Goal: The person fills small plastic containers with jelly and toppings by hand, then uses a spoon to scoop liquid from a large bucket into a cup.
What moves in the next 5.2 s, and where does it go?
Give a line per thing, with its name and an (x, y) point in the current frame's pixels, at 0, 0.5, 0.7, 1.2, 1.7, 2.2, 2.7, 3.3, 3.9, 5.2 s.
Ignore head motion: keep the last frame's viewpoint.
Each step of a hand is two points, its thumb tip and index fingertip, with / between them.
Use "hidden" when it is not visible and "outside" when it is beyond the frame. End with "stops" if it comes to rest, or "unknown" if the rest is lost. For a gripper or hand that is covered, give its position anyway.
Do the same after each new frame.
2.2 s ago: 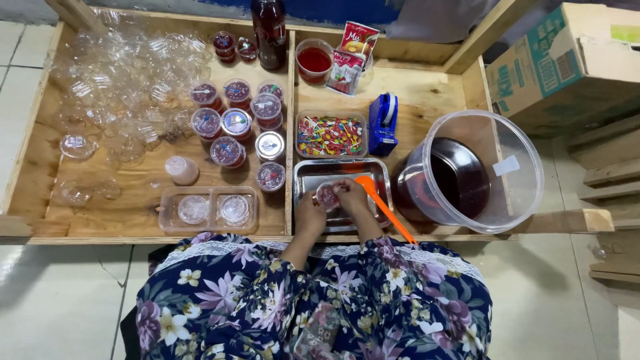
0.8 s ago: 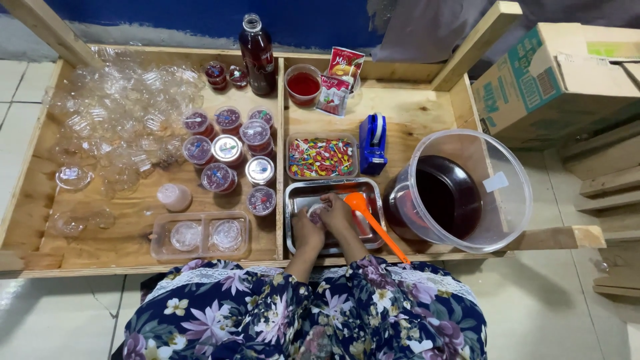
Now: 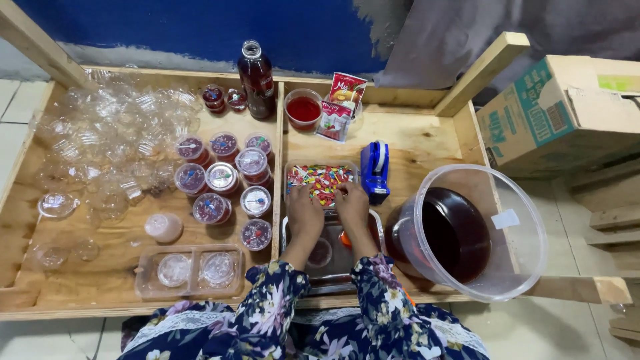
tiny blue plastic spoon: hidden hidden hidden (328, 180) (325, 214) (322, 254) hidden hidden hidden hidden
left hand: (316, 201)/(312, 186) (322, 186)/(325, 177) (322, 186)/(324, 178) (326, 181)/(321, 175) (324, 217)/(325, 211) (318, 263)/(317, 260) (320, 261)/(319, 260) (335, 234)/(334, 230) (375, 190)/(372, 197) (373, 203)/(370, 214)
right hand: (336, 194)/(338, 189) (330, 180)/(333, 177) (330, 180)/(332, 178) (332, 182)/(329, 177) (329, 220)/(330, 212) (326, 258)/(324, 255) (325, 259)/(328, 256) (355, 217)/(356, 216) (378, 189)/(380, 192) (377, 206)/(380, 210)

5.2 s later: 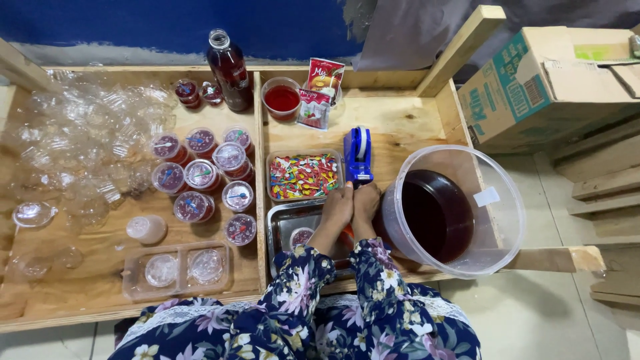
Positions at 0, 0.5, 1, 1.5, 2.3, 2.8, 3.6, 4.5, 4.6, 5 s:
tiny blue plastic spoon: hidden hidden (305, 249) (305, 249) (305, 249) (305, 243) (305, 235) hidden hidden hidden
strip of clear tape: (356, 185) (324, 201) (303, 233) (302, 243) (311, 240) (305, 243) hidden hidden hidden hidden
left hand: (354, 182)/(352, 194) (324, 212)/(322, 203) (298, 246)/(299, 243) (301, 251)/(302, 253) (301, 250)/(306, 254) (303, 252)/(306, 257) (305, 246)/(294, 235) (305, 249)/(303, 238) (305, 250)/(302, 238) (300, 245)/(291, 230)
right hand: (361, 186)/(364, 189) (328, 195)/(327, 194) (309, 229)/(307, 223) (302, 244)/(305, 242) (320, 227)/(318, 226) (308, 241)/(309, 239) (309, 236)/(311, 235) (306, 239)/(312, 227) (308, 240)/(311, 228) (304, 239)/(308, 222)

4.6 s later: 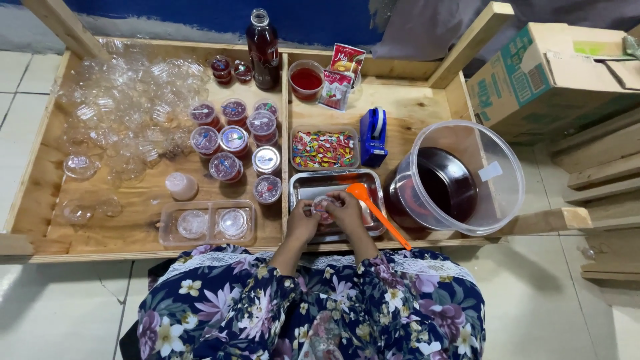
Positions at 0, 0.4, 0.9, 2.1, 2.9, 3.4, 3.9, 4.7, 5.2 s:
left hand: (319, 215)/(316, 205) (316, 209)/(307, 196) (312, 202)/(307, 199) (317, 203)/(312, 200) (330, 216)/(319, 204) (315, 203)/(310, 201) (322, 209)/(314, 199) (315, 202)/(310, 199) (329, 218)/(321, 205)

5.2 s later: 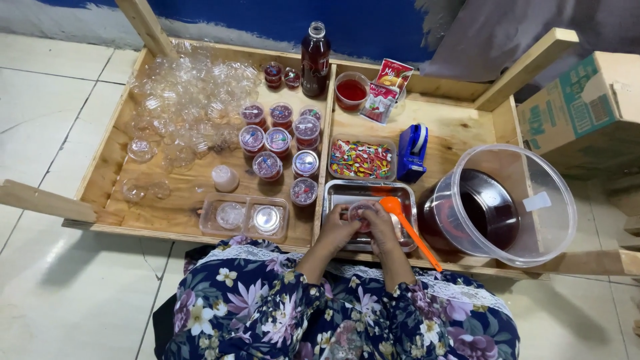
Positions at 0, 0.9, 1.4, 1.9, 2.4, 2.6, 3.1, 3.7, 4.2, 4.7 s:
tiny blue plastic spoon: hidden hidden (362, 212) (358, 210) (360, 216) (359, 215) (356, 212) hidden hidden (354, 223)
left hand: (362, 226)/(355, 212) (357, 214)/(349, 208) (359, 212)/(351, 207) (351, 208)/(347, 206) (363, 225)/(353, 211) (354, 210)/(346, 207) (350, 217)/(345, 212) (357, 230)/(351, 217) (353, 233)/(345, 216) (345, 224)/(339, 209)
right hand: (362, 212)/(363, 201) (361, 215)/(361, 198) (368, 205)/(366, 199) (357, 218)/(357, 196) (363, 206)/(363, 201) (352, 214)/(354, 198) (363, 213)/(361, 201) (366, 212)/(367, 209) (354, 222)/(361, 216) (366, 210)/(368, 199)

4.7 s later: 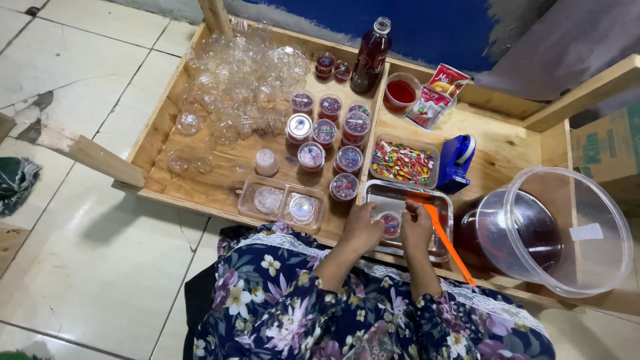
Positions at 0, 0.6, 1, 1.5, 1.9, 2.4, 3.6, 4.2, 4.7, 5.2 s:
small lidded cup of red jelly: (388, 225) (395, 235) (392, 232) (373, 212) (296, 185) (280, 174) (278, 163) (273, 158) (281, 160) (281, 160)
stack of small clear cups: (266, 162) (266, 162) (266, 162) (266, 162) (266, 162) (266, 162) (266, 162) (248, 150) (246, 155) (240, 153)
tiny blue plastic spoon: (390, 225) (384, 220) (380, 217) (375, 214) (298, 186) (282, 174) (278, 163) (274, 158) hidden hidden
left hand: (382, 224)/(376, 208) (391, 217)/(386, 217) (392, 220)/(380, 218) (364, 215)/(365, 205) (286, 182)/(288, 178) (276, 168)/(277, 163) (272, 157)/(270, 152) (239, 148)/(240, 148) (226, 135)/(236, 142) (221, 135)/(230, 140)
right hand: (402, 213)/(405, 202) (393, 228)/(390, 218) (395, 226)/(396, 218) (379, 211)/(381, 201) (303, 186)/(308, 178) (284, 177)/(289, 171) (277, 168)/(285, 162) (264, 176)/(276, 159) (253, 155)/(255, 128) (248, 153)/(249, 128)

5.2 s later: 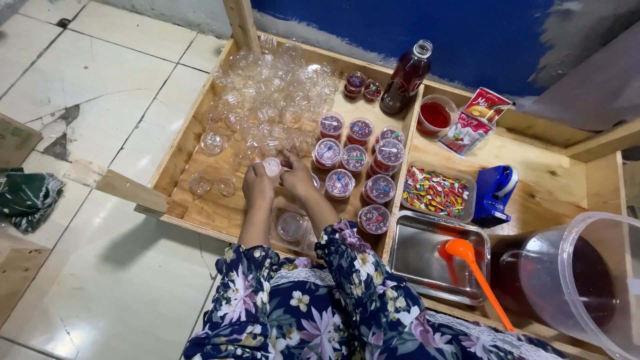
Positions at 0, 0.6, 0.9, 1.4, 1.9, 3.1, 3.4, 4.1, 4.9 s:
orange plastic ladle: (480, 280) (480, 280) (480, 280) (480, 280) (480, 280) (541, 239) outside (602, 263) (619, 255)
small empty clear cup: (271, 167) (267, 178) (265, 177) (258, 170) (428, 222) (430, 260) (437, 262) (440, 260) (444, 261)
left hand: (259, 160)/(266, 164) (279, 185)/(262, 168) (278, 182)/(260, 168) (274, 168)/(252, 160) (438, 228)/(417, 205) (444, 275)/(427, 241) (447, 277)/(430, 241) (451, 277)/(435, 240) (454, 277)/(438, 241)
right hand: (283, 179)/(285, 151) (285, 182)/(289, 159) (285, 181)/(291, 159) (298, 186)/(296, 161) (444, 226)/(440, 207) (555, 276)/(561, 262) outside (591, 264)/(593, 260) (632, 260)/(634, 256)

